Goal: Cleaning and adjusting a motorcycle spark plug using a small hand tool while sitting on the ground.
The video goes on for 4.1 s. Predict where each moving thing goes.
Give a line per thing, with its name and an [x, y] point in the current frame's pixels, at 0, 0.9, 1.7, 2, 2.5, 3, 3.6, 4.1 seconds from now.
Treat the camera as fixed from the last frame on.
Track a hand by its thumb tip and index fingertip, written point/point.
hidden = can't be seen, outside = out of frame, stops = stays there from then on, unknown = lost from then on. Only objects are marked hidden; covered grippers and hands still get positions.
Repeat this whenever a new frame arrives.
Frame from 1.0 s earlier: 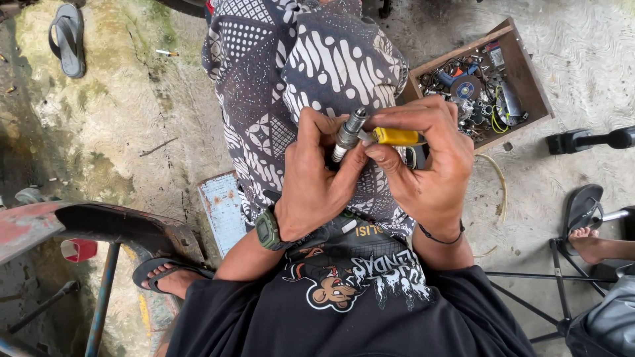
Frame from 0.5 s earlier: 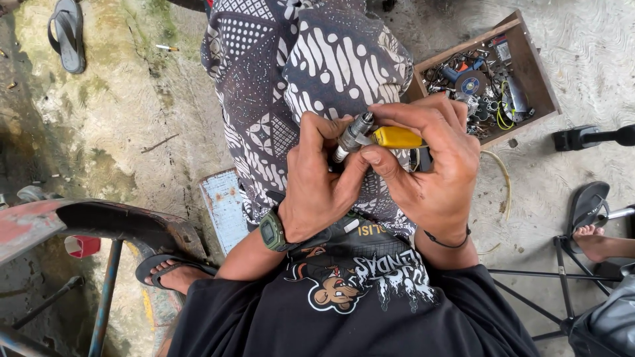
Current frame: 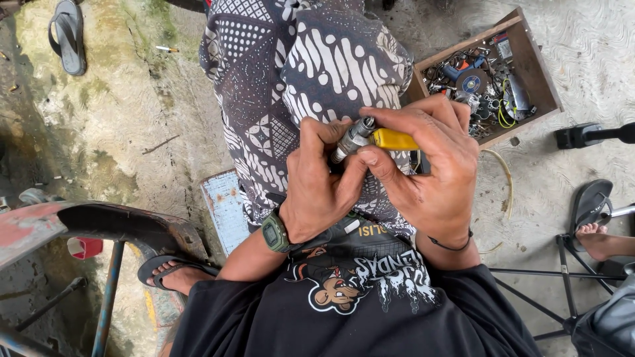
spark plug: [353, 139] [353, 139] [350, 138] [350, 137] [349, 142] [347, 145] [339, 135] [344, 129]
yellow utility knife: [396, 140] [398, 143] [398, 143] [399, 142] [398, 145] [398, 146] [418, 133] [407, 138]
left hand: [365, 149]/[338, 138] [364, 148]/[340, 133] [362, 146]/[338, 145] [363, 146]/[337, 145] [366, 148]/[334, 150] [365, 153]/[335, 152] [359, 136]/[328, 143] [340, 142]/[348, 118]
right hand: [359, 152]/[369, 114] [366, 150]/[370, 119] [370, 151]/[370, 120] [372, 150]/[372, 122] [368, 155]/[372, 126] [371, 157]/[370, 124] [398, 132]/[382, 106] [388, 140]/[383, 121]

